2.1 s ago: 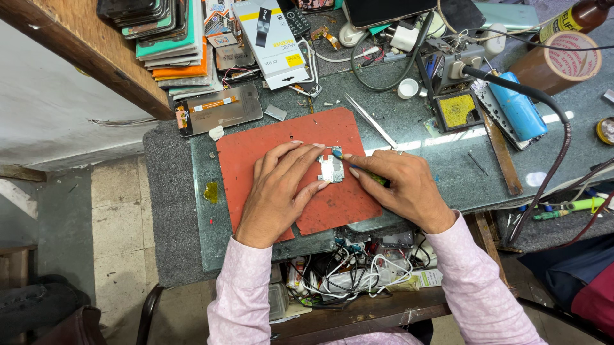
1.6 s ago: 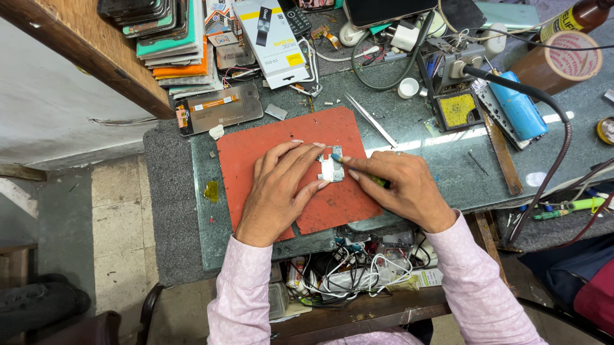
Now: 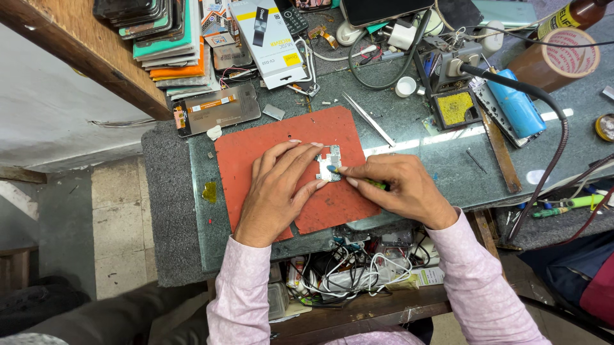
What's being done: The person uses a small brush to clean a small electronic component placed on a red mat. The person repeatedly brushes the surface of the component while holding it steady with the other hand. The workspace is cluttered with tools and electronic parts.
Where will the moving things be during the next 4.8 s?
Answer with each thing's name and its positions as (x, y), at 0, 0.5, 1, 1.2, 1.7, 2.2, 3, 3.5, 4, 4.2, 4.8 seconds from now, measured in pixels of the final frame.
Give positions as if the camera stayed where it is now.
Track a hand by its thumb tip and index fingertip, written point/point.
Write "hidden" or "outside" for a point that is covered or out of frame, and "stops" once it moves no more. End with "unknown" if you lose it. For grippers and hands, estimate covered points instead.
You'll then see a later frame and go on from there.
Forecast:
small green brush with blue head: (366, 179) (366, 180) (367, 170) (367, 171) (366, 177) (355, 190) (360, 177) (356, 184) (355, 207) (351, 199) (350, 186)
left hand: (324, 187)/(318, 146) (322, 186)/(318, 146) (320, 182)/(315, 141) (321, 184)/(316, 142) (310, 175)/(318, 147) (311, 176)/(316, 150) (319, 180)/(309, 163) (320, 188)/(312, 159) (322, 188)/(311, 151) stops
right hand: (356, 184)/(343, 168) (357, 185)/(342, 169) (359, 171)/(351, 155) (360, 172)/(351, 156) (355, 175)/(347, 158) (346, 186)/(336, 169) (350, 173)/(341, 154) (346, 181)/(335, 161) (347, 203)/(335, 180) (343, 196)/(330, 175) (342, 184)/(330, 166)

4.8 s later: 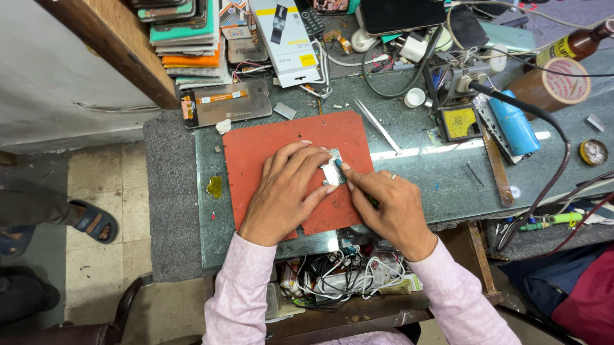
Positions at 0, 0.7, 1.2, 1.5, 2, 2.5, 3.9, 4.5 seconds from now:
small green brush with blue head: (363, 191) (368, 210) (366, 203) (360, 191) (362, 193) (367, 196) (372, 202) (367, 196)
right hand: (354, 188)/(344, 170) (358, 202)/(348, 179) (357, 195)/(346, 175) (351, 188)/(342, 169) (355, 189)/(343, 171) (358, 194)/(347, 172) (361, 196)/(356, 176) (357, 192)/(349, 173)

